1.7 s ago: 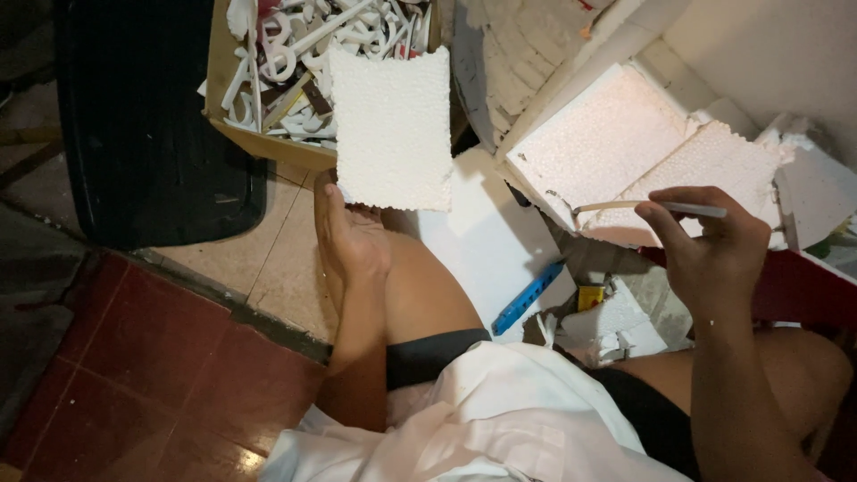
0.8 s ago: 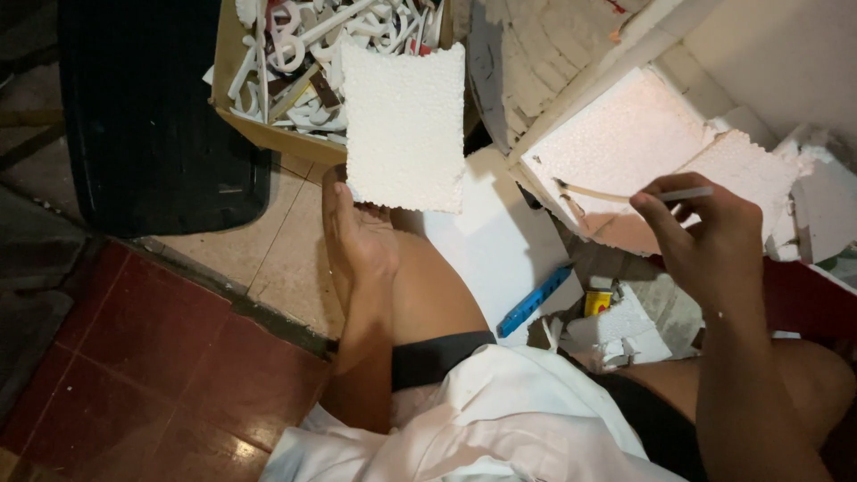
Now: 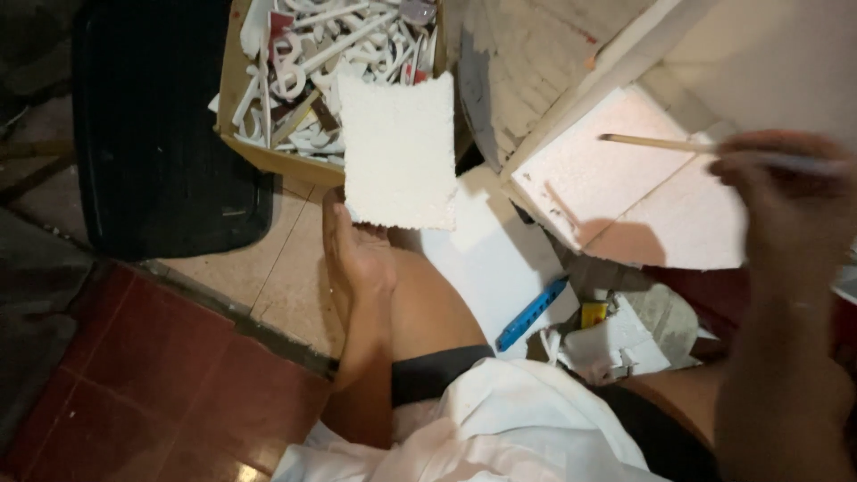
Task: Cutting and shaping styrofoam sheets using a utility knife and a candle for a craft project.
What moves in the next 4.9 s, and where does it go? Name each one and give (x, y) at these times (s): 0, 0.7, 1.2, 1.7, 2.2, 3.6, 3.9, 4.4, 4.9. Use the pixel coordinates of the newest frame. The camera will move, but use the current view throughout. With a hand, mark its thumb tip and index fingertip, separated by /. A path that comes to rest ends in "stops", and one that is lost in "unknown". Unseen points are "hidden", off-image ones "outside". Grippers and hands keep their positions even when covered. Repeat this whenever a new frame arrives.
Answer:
rectangular white styrofoam piece: (398, 151) (387, 178) (388, 181) (385, 184) (385, 183) (383, 178) (386, 180) (424, 180) (466, 105)
translucent hot glue stick: (720, 151) outside outside outside outside outside outside outside (665, 183)
left hand: (336, 207)/(353, 197) (332, 229)/(350, 203) (338, 233)/(349, 203) (331, 234)/(351, 206) (329, 235)/(349, 212) (327, 232)/(350, 213) (330, 229)/(350, 205) (352, 236)/(384, 222) (420, 215)/(425, 184)
right hand: (725, 163)/(762, 141) outside outside outside outside outside outside outside (688, 185)/(693, 176)

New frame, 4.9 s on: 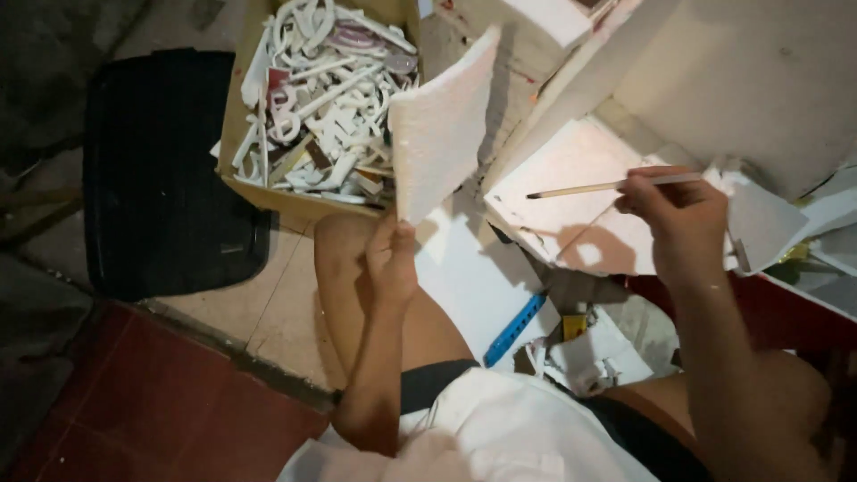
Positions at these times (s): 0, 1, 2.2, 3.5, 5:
rectangular white styrofoam piece: (441, 130) (441, 146) (439, 143) (434, 147) (606, 189)
translucent hot glue stick: (615, 185) (575, 203) (569, 207) (613, 174) (816, 201)
left hand: (406, 226)/(410, 201) (399, 231)/(407, 203) (396, 233)/(404, 201) (396, 229)/(407, 203) (572, 275)/(571, 234)
right hand: (634, 185)/(637, 177) (578, 205)/(583, 196) (563, 206)/(571, 202) (611, 182)/(621, 170) (851, 262)/(843, 248)

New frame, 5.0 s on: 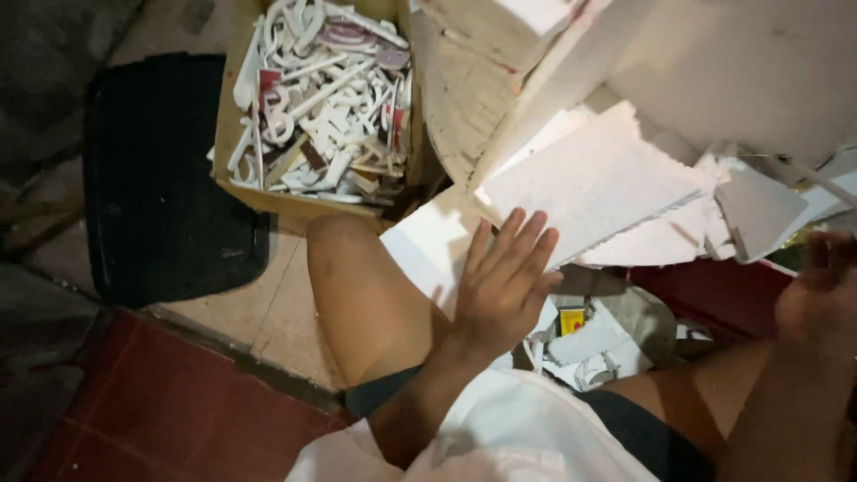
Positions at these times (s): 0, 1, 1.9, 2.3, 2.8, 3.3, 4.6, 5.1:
rectangular white styrofoam piece: (589, 185) (561, 175) (558, 175) (561, 178) (552, 178) (555, 178) (555, 176) (549, 186)
translucent hot glue stick: (823, 185) (833, 240) (822, 245) (817, 246) (820, 251) (812, 258) (821, 272) outside
left hand: (559, 275)/(554, 233) (554, 249)/(556, 220) (558, 249)/(555, 221) (554, 249)/(549, 219) (521, 207)/(453, 198) (524, 209)/(490, 187) (499, 191)/(469, 185) (495, 204)/(481, 195)
right hand: outside/(854, 234) outside/(856, 271) outside/(856, 276) outside outside/(856, 284) outside/(850, 286) outside/(848, 288) outside

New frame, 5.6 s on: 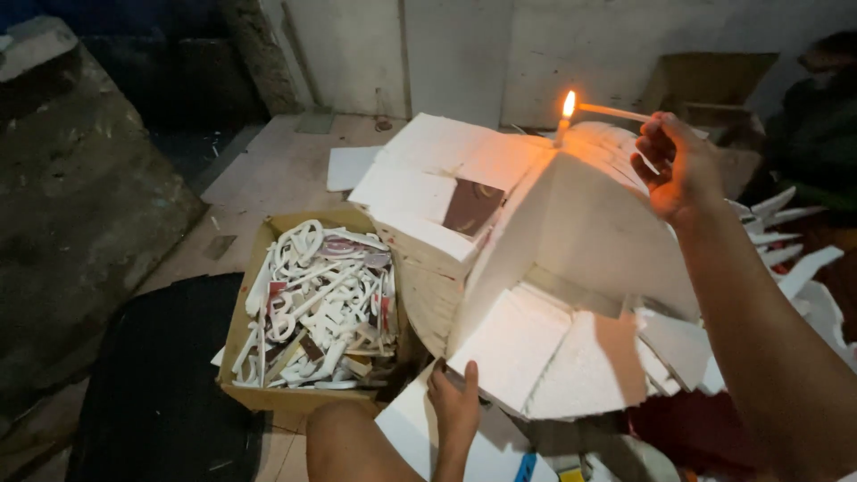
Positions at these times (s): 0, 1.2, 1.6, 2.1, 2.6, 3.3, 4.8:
translucent hot glue stick: (640, 118) (625, 128) (618, 130) (618, 128) (622, 125) (620, 127) (615, 132)
right hand: (668, 118)/(662, 122) (656, 121)/(641, 140) (648, 121)/(634, 140) (646, 120)/(635, 137) (650, 118)/(638, 131) (649, 117)/(634, 136) (635, 137)/(632, 131)

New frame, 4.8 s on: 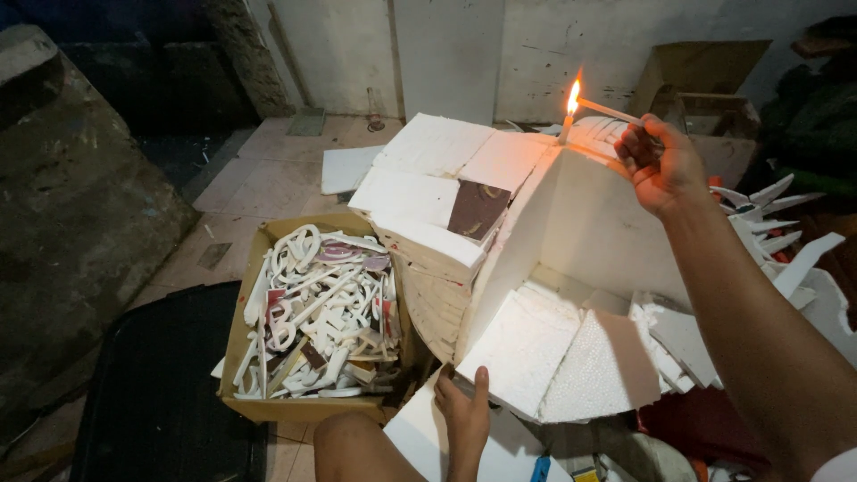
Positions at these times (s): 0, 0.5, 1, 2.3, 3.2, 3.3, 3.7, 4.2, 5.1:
rectangular white styrofoam piece: (518, 351) (519, 350) (518, 352) (517, 347) (538, 332) stops
translucent hot glue stick: (631, 119) (630, 118) (635, 120) (671, 196) (642, 312) (643, 316) (645, 325) (644, 330) (635, 340)
left hand: (483, 372)/(450, 369) (483, 372)/(450, 368) (482, 372)/(450, 367) (465, 377)/(428, 364) (579, 346)/(552, 307) stops
right hand: (653, 123)/(648, 118) (654, 123)/(646, 126) (661, 116)/(650, 130) (719, 215)/(712, 220) (670, 308)/(672, 313) (669, 310)/(671, 314) (666, 319)/(670, 322) (664, 319)/(673, 335) (645, 326)/(651, 345)

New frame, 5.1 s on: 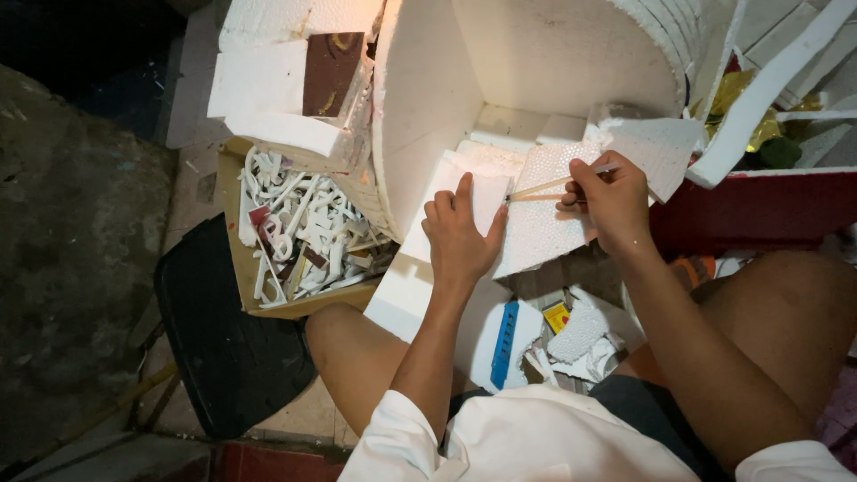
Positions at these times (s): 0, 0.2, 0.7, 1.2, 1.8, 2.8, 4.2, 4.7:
rectangular white styrofoam piece: (461, 210) (462, 210) (461, 210) (459, 210) (460, 207) (449, 210) (445, 215) (444, 216)
translucent hot glue stick: (565, 181) (564, 181) (563, 176) (573, 165) (576, 128) outside outside outside
left hand: (508, 209)/(469, 179) (508, 209)/(469, 179) (507, 209)/(468, 178) (505, 210)/(484, 182) (506, 212)/(486, 187) (497, 217)/(477, 187) stops
right hand: (575, 161)/(583, 181) (567, 165)/(576, 183) (569, 169)/(575, 174) (589, 153)/(593, 161) (607, 109)/(612, 127) outside outside outside

